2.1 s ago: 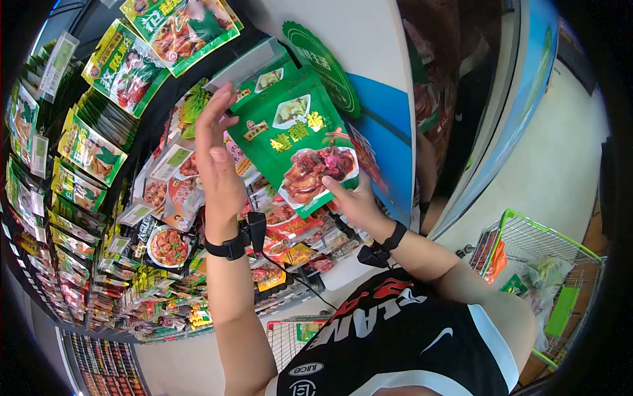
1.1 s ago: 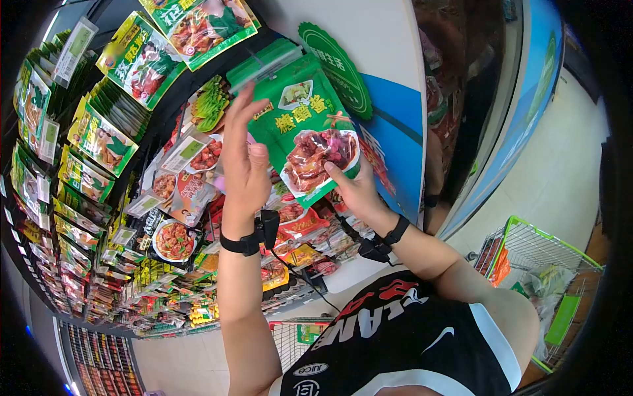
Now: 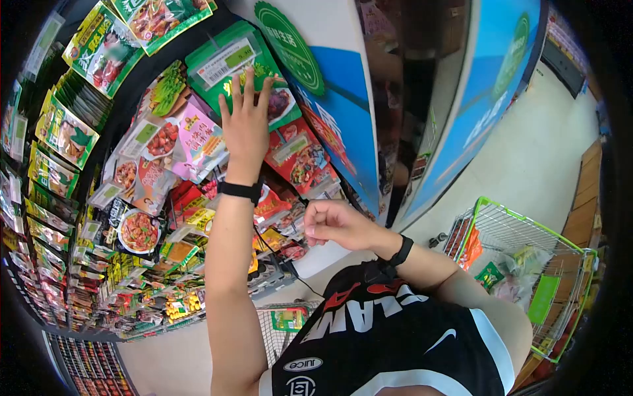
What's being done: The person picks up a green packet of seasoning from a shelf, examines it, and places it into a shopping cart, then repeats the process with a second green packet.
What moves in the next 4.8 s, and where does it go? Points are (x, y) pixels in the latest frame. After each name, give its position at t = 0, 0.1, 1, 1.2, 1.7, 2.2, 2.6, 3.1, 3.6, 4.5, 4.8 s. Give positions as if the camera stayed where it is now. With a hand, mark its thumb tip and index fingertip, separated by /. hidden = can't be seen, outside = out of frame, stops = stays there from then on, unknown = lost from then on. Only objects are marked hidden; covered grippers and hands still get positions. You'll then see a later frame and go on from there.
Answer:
green seasoning packet: (249, 83) (249, 84) (248, 98) stops
green seasoning packet: (489, 277) (489, 277) (489, 277) (489, 277) (489, 277) (524, 269) (521, 264) (533, 258) (498, 306) (332, 375) (336, 344)
left hand: (258, 107)/(269, 79) (266, 114)/(269, 84) (366, 344)/(369, 328) (375, 342)/(376, 322) (424, 338)/(425, 325) (467, 330)/(467, 321) (478, 325)/(476, 316) (483, 316)/(483, 307) (447, 319)/(448, 301) (343, 369)/(333, 357) (333, 360)/(328, 351)
right hand: (307, 233)/(310, 231) (310, 238)/(313, 236) (337, 336)/(341, 330) (339, 344)/(343, 335) (487, 253)/(488, 252) (478, 281)/(475, 284) (480, 279)/(477, 281) (487, 263)/(486, 266) (482, 291)/(477, 285) (350, 365)/(348, 357) (351, 340)/(348, 335)

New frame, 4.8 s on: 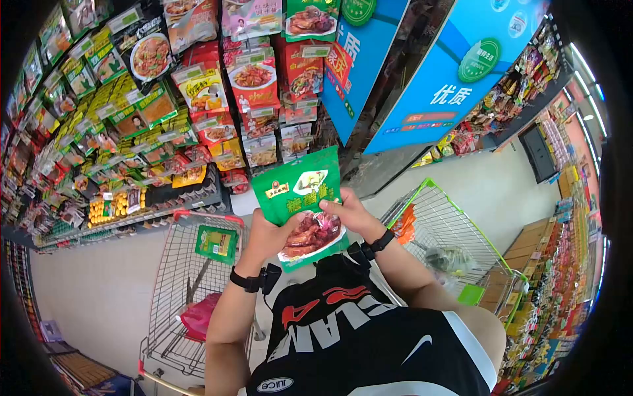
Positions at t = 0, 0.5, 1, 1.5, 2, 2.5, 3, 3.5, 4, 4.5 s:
green seasoning packet: (302, 210) (299, 86) (314, 56) (316, 27) (319, 18) (321, 17) (319, 19) (316, 13) (313, 1) (309, 2)
left hand: (303, 214)/(299, 204) (284, 88)/(278, 71) (315, 12)/outside outside outside outside outside (322, 10)/outside (323, 10)/outside outside
right hand: (320, 204)/(316, 202) (313, 98)/(312, 83) (320, 56)/(324, 49) (334, 22)/(330, 22) (335, 10)/(329, 11) (334, 8)/(329, 9) (334, 10)/(331, 8) (328, 15)/(331, 13) (322, 21)/(330, 11) (306, 33)/(310, 30)

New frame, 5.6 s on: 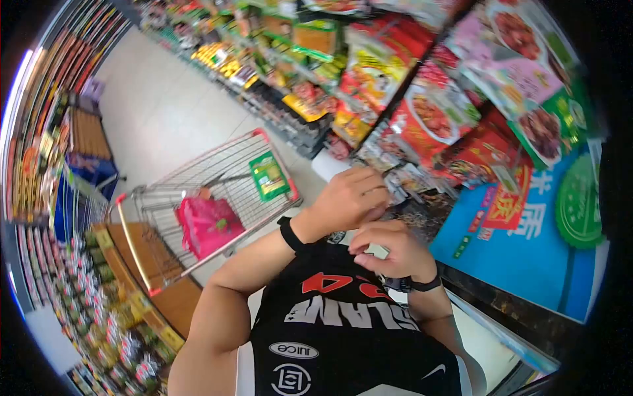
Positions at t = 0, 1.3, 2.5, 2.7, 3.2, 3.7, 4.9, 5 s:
green seasoning packet: (268, 176) (264, 171) (252, 166) (226, 172) (368, 306) (426, 312) (531, 195) (533, 189)
left hand: (380, 203)/(382, 198) (268, 191)/(268, 190) (258, 175)/(261, 169) (242, 197)/(245, 196) (328, 325)/(343, 326) (383, 309)/(394, 297) (498, 159)/(514, 145) (515, 154)/(532, 143)
right hand: (357, 258)/(357, 249) (261, 263)/(269, 255) (273, 274)/(279, 267) (284, 265)/(289, 256) (358, 300)/(352, 291) (409, 314)/(417, 299) (513, 233)/(517, 206) (517, 225)/(518, 201)

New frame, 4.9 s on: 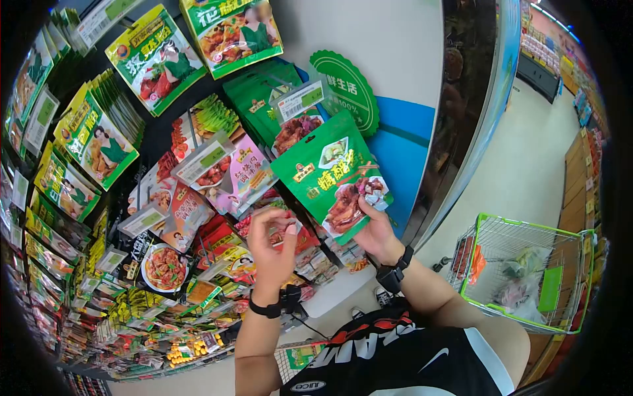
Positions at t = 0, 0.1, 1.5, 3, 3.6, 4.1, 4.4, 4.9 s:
green seasoning packet: (332, 178) (330, 172) (316, 142) (309, 131) (295, 122) (293, 131) stops
clear plastic price tag holder: (301, 100) (301, 100) (296, 81) (299, 100) stops
left hand: (294, 226)/(283, 213) (288, 217)/(279, 204) (310, 151)/(294, 109) (319, 156)/(317, 112) (316, 141)/(306, 106) (355, 239)/(348, 234) (338, 321)/(333, 316) (299, 371)/(302, 369)
right hand: (362, 196)/(344, 187) (359, 188)/(343, 181) (341, 159)/(327, 151) (346, 212)/(332, 217) (349, 217)/(343, 224) (337, 238)/(327, 238) (345, 279)/(342, 277) (438, 304)/(440, 305)

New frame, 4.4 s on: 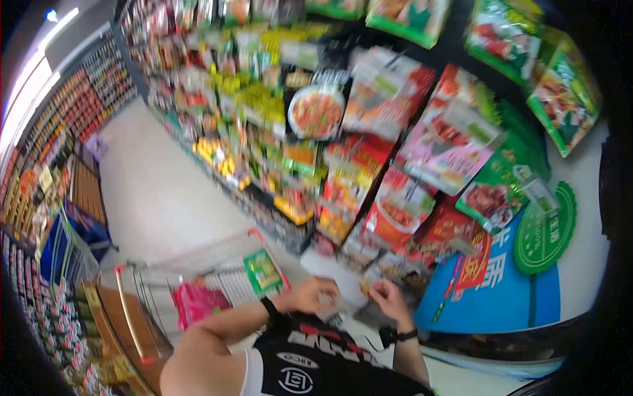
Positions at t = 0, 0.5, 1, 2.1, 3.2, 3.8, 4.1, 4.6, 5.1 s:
green seasoning packet: (263, 271) (263, 271) (266, 272) (325, 299) (386, 354) (392, 341) (413, 331) (412, 277) (452, 242)
left hand: (333, 304)/(335, 298) (245, 271)/(248, 273) (263, 282)/(264, 285) (284, 342)/(295, 340) (364, 370)/(376, 356) outside/(392, 375) (367, 393)/(404, 374) (375, 336)/(403, 304) (427, 272)/(436, 262)
right hand: (371, 292)/(372, 288) (346, 379)/(344, 381) (329, 385)/(328, 387) (303, 318)/(308, 296) (389, 378)/(396, 366) (387, 354)/(385, 336) (409, 341)/(397, 326) (427, 306)/(430, 300) (415, 300)/(431, 281)

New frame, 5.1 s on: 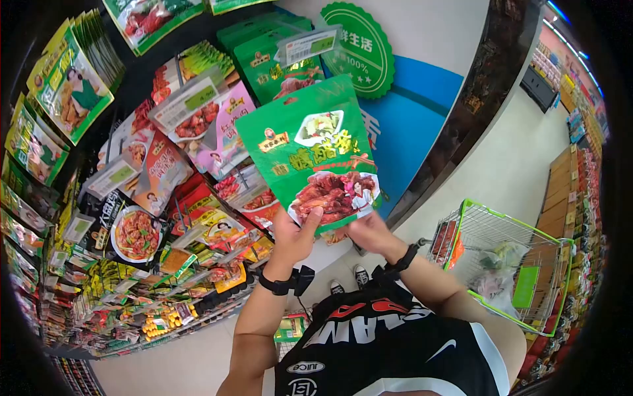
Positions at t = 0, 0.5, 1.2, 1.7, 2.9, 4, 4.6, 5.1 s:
green seasoning packet: (312, 158) (319, 138) (308, 104) (304, 99) (307, 97) (294, 84) (289, 85) (289, 85)
clear plastic price tag holder: (309, 46) (309, 46) (320, 19) (322, 17) (309, 46) stops
left hand: (320, 208)/(317, 191) (308, 148)/(278, 107) (328, 90)/(280, 24) (328, 93)/(291, 30) (320, 96)/(310, 58) (307, 104)/(309, 56) (338, 147)/(335, 121) (299, 270)/(296, 270)
right hand: (349, 224)/(340, 197) (345, 180)/(339, 160) (334, 147)/(329, 127) (328, 140)/(324, 120) (324, 141)/(317, 120) (340, 173)/(340, 176) (335, 185)/(336, 186) (309, 232)/(310, 233)

